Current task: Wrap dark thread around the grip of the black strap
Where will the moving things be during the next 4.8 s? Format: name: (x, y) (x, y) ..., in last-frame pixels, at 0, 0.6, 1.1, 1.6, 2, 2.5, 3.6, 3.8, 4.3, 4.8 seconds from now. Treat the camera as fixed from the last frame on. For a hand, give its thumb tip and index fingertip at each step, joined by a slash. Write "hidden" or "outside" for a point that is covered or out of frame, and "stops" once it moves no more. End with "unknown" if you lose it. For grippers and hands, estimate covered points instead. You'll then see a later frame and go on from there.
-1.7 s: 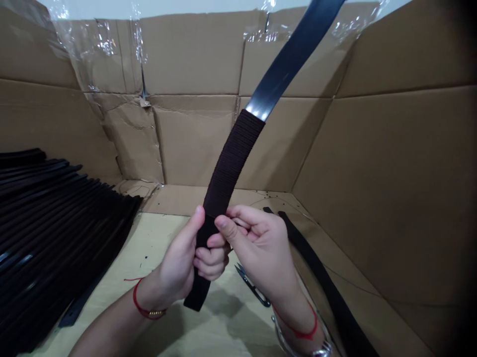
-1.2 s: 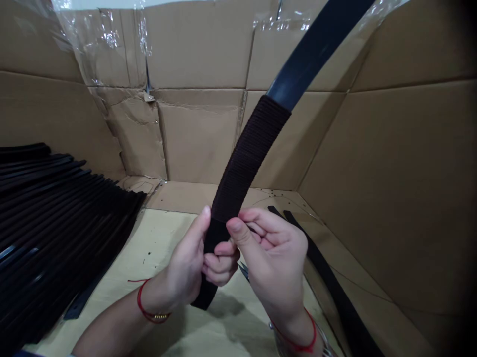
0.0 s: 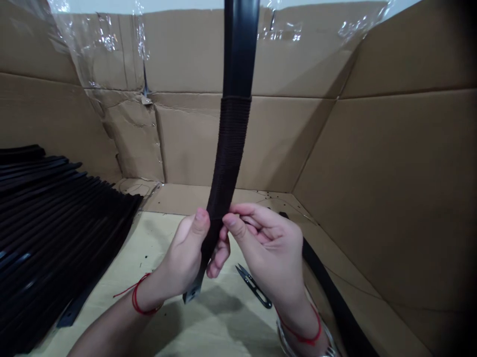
black strap with thread-wrapped grip: (227, 171) (225, 172) (245, 168) (214, 171) (240, 172) (204, 179) (201, 176) (197, 173) (206, 189) (213, 194)
left hand: (201, 203)/(222, 238) (206, 199)/(223, 232) (214, 205)/(225, 226) (191, 205)/(219, 252) (209, 205)/(231, 235) (218, 213)/(211, 247) (196, 208)/(220, 209) (192, 208)/(215, 208) (193, 204)/(232, 193) (199, 209)/(238, 198)
right hand: (222, 213)/(226, 213) (221, 210)/(218, 205) (212, 213)/(218, 209) (212, 217)/(214, 216) (222, 223)/(218, 222) (219, 230)/(217, 235) (243, 211)/(245, 212) (234, 221)/(234, 217) (214, 233)/(216, 218) (222, 226)/(219, 223)

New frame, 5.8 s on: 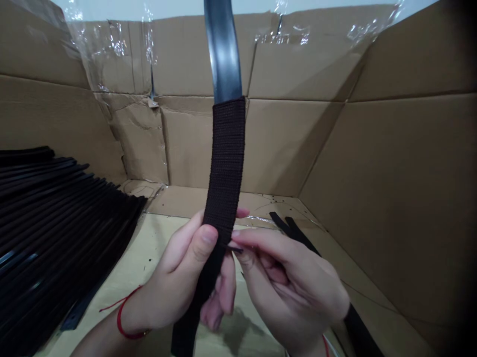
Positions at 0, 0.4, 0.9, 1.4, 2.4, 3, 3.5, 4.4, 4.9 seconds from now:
black strap with thread-wrapped grip: (224, 196) (225, 196) (260, 212) (292, 249) (249, 210) (231, 195) (213, 193) (220, 194) (191, 241)
left hand: (202, 220)/(236, 207) (203, 223)/(236, 210) (238, 237)/(254, 252) (274, 269)/(272, 289) (236, 234)/(245, 218) (219, 218)/(231, 199) (211, 214)/(223, 194) (205, 218)/(232, 204) (187, 263)/(206, 248)
right hand: (238, 237)/(230, 234) (237, 242)/(229, 237) (306, 201)/(292, 175) (354, 189)/(296, 198) (257, 210)/(228, 208) (234, 218)/(234, 240) (218, 238)/(223, 249) (233, 231)/(234, 239) unknown

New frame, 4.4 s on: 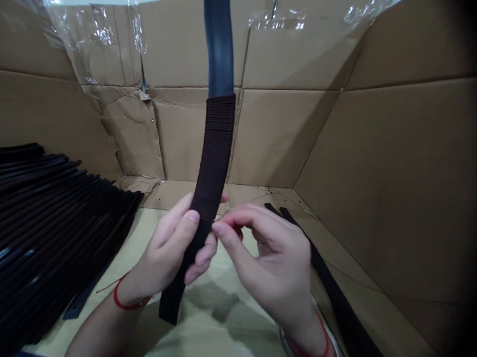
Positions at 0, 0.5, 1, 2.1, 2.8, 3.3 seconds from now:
black strap with thread-wrapped grip: (209, 183) (183, 230) (173, 274) (171, 296) (178, 301) (177, 300)
black thread snips: hidden hidden (235, 300) outside outside outside
left hand: (195, 207)/(222, 194) (178, 251)/(198, 237) (163, 321)/(189, 289) (156, 342)/(186, 309) (164, 350)/(189, 311) (163, 353)/(186, 313)

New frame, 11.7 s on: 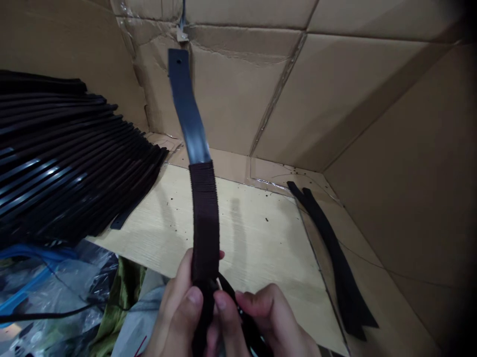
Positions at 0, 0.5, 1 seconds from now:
black strap with thread-wrapped grip: (206, 243) (212, 237) (171, 211)
black thread snips: hidden (232, 283) (246, 233)
left hand: (199, 276)/(208, 253) (204, 256)/(213, 250) (181, 198)/(176, 214)

